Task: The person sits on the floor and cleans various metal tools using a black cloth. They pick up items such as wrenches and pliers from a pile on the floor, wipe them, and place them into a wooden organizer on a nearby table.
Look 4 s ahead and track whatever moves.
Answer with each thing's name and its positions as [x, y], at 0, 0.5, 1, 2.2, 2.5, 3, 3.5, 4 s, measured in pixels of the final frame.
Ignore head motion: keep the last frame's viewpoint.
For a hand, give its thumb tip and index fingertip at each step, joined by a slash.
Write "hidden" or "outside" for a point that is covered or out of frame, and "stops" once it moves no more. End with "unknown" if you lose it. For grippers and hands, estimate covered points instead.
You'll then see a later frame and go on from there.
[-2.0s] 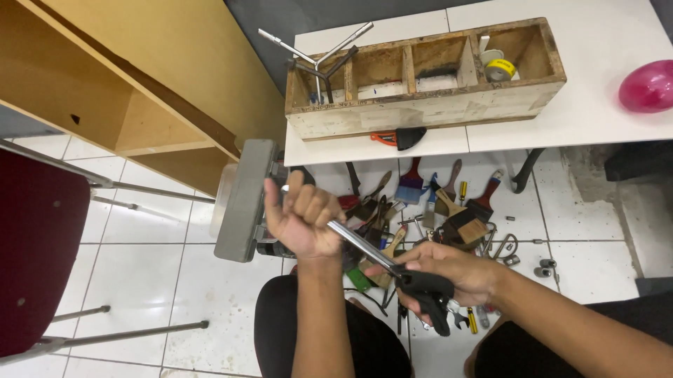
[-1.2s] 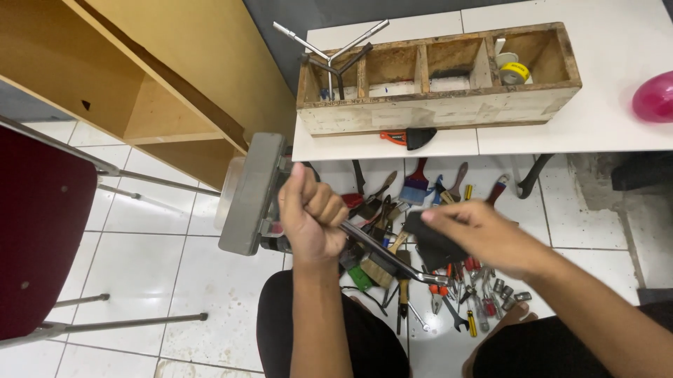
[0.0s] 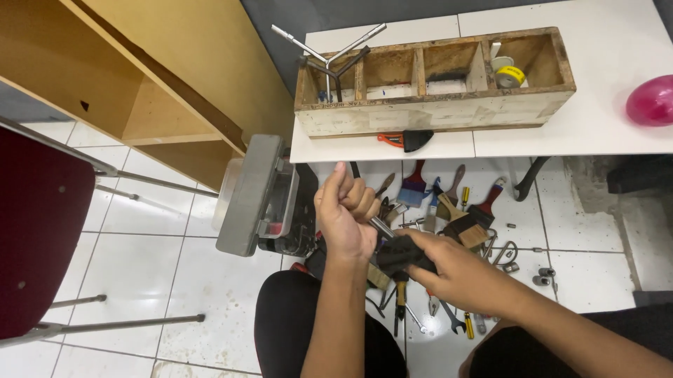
chrome L-shaped socket handle: [385, 231] [489, 133] [510, 198] [371, 210] [330, 203] [373, 199] [389, 168] outside
black cloth: [403, 255] [473, 171] [555, 124] [418, 234] [436, 214] [448, 220] [460, 195] [454, 184]
left hand: [342, 166]/[340, 202] [451, 239]/[448, 252] [488, 254]/[495, 268] [306, 175]/[318, 176] [241, 187]/[256, 186] [295, 174]/[279, 159] [357, 165]/[370, 144] [379, 8]/[395, 9]
right hand: [400, 268]/[388, 256] [462, 178]/[455, 153] [557, 120]/[554, 98] [419, 259]/[404, 240] [422, 232]/[413, 213] [448, 238]/[425, 223] [463, 218]/[441, 195] [443, 193]/[436, 163]

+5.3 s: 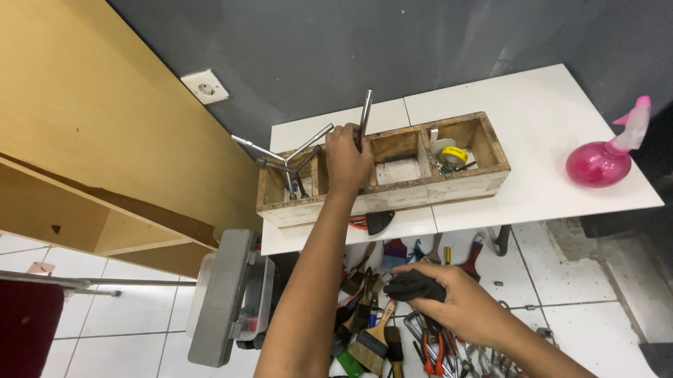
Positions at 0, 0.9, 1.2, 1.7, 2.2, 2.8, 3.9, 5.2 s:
chrome L-shaped socket handle: [362, 131] [360, 134] [339, 215] stops
black cloth: [414, 286] [410, 301] [426, 274] [446, 294] hidden hidden [423, 300] [404, 343]
large silver hex key: hidden hidden hidden hidden hidden hidden [405, 288] [389, 295]
left hand: [362, 139]/[362, 135] [366, 132]/[354, 146] [367, 149]/[374, 153] [374, 265]/[385, 274] [420, 324]/[414, 334] [414, 328]/[413, 335] [407, 304]/[402, 314] [386, 298]/[391, 315]
right hand: [407, 296]/[388, 276] [411, 311]/[386, 289] [428, 300]/[411, 283] [427, 306]/[446, 301] [430, 350]/[443, 348] [438, 362]/[441, 365] [413, 308]/[409, 283] [385, 340]/[378, 316]

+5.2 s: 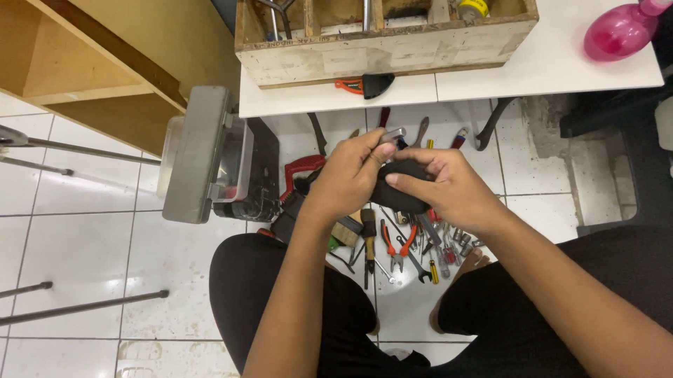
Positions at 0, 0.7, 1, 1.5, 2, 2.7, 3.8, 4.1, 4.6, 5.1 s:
black cloth: [403, 186] [399, 177] [400, 180] [398, 194] [406, 199] [449, 110] [405, 162] [395, 168] [389, 179] [385, 183]
large silver hex key: [392, 139] [391, 137] [360, 152] [355, 145] [308, 115] [429, 162] hidden hidden [365, 163] [366, 150]
left hand: [389, 140]/[391, 162] [386, 142]/[386, 158] [325, 122]/[342, 148] [324, 112]/[341, 124] [296, 108]/[317, 132] [421, 155]/[416, 194] [401, 148]/[397, 115] [397, 157]/[397, 133] [360, 142]/[362, 140] [346, 137]/[351, 135]
right hand: [384, 181]/[376, 163] [386, 167]/[384, 184] [397, 185]/[395, 186] [388, 187]/[392, 202] [397, 196]/[397, 211] [460, 99]/[441, 99] [401, 174]/[387, 162] [394, 171]/[386, 150] [402, 191]/[383, 172] [400, 194]/[380, 178]

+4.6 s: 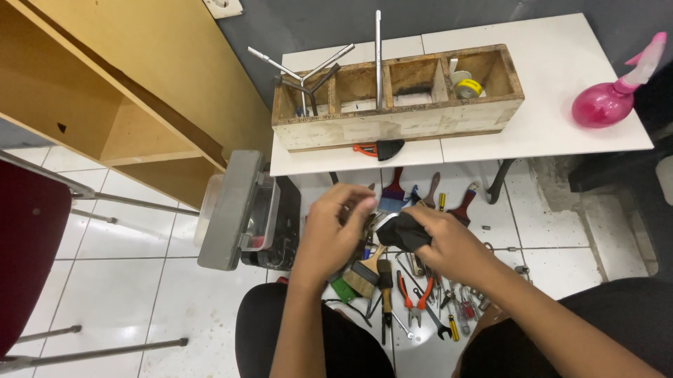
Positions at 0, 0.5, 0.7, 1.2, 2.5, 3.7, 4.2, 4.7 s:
black cloth: [403, 231] [399, 235] [408, 246] [406, 248] [432, 150] [439, 149] stops
large silver hex key: [381, 217] [382, 206] [387, 214] [381, 210] [369, 214] [444, 224] [455, 175] [480, 169]
black and orange hex key holder: [380, 149] [380, 149] [380, 149] [380, 149] [380, 149] [384, 156] [395, 161] [388, 180]
left hand: [376, 201]/[378, 199] [364, 195]/[368, 194] [359, 191]/[368, 196] [343, 181]/[355, 185] [345, 189]/[346, 190] [376, 171]/[383, 151] [400, 186]/[399, 150] [403, 201]/[394, 168]
right hand: [414, 242]/[397, 225] [412, 245]/[394, 230] [401, 242]/[393, 248] [404, 247]/[397, 256] [440, 159]/[440, 136] [422, 214]/[421, 231] [450, 182]/[442, 187] [489, 165]/[470, 170]

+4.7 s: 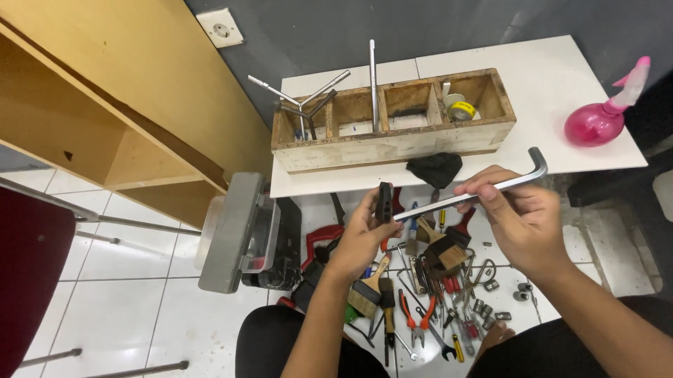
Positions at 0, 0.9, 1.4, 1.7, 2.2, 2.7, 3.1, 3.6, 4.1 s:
large silver hex key: [473, 193] [447, 240] [446, 250] [444, 248] [443, 267] [441, 253] [436, 259] [424, 233] [433, 231]
black and orange hex key holder: [385, 203] [390, 209] [391, 203] [391, 199] [377, 196] [385, 199] [386, 199] [367, 197] [377, 197]
left hand: [401, 223]/[391, 189] [402, 235]/[403, 194] [410, 222]/[405, 187] [403, 222]/[402, 184] [396, 209]/[387, 181] [397, 221]/[399, 187] [402, 215]/[401, 185] [379, 211]/[377, 182] [389, 215]/[377, 175]
right hand: [482, 190]/[464, 195] [430, 239]/[420, 242] [427, 259]/[423, 240] [428, 256]/[424, 241] [437, 280]/[429, 270] [434, 260]/[428, 250] [423, 268]/[419, 256] [434, 242]/[419, 223] [459, 225]/[452, 239]

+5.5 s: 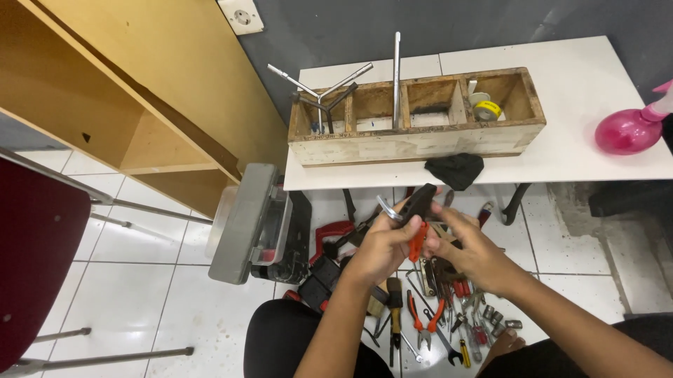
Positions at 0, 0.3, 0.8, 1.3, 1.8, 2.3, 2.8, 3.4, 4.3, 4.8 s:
large silver hex key: [400, 217] [388, 204] [385, 170] [385, 168] [391, 178] [406, 182] [406, 188] [391, 182] [391, 177] [392, 169]
black and orange hex key holder: [417, 215] [401, 204] [368, 172] [371, 168] [376, 175] [392, 177] [391, 178] [376, 171] [377, 167] [377, 173]
left hand: [420, 218]/[434, 199] [404, 207]/[408, 190] [365, 173]/[351, 170] [368, 168]/[344, 161] [376, 181]/[364, 157] [397, 208]/[387, 166] [398, 197]/[352, 145] [378, 173]/[353, 173] [377, 176]/[354, 160] [392, 185]/[368, 166]
right hand: [438, 221]/[435, 200] [411, 205]/[414, 226] [387, 173]/[384, 175] [394, 169]/[386, 171] [403, 181]/[392, 183] [417, 182]/[403, 181] [416, 185]/[402, 182] [404, 180]/[391, 183] [399, 180]/[391, 175] [401, 169]/[395, 169]

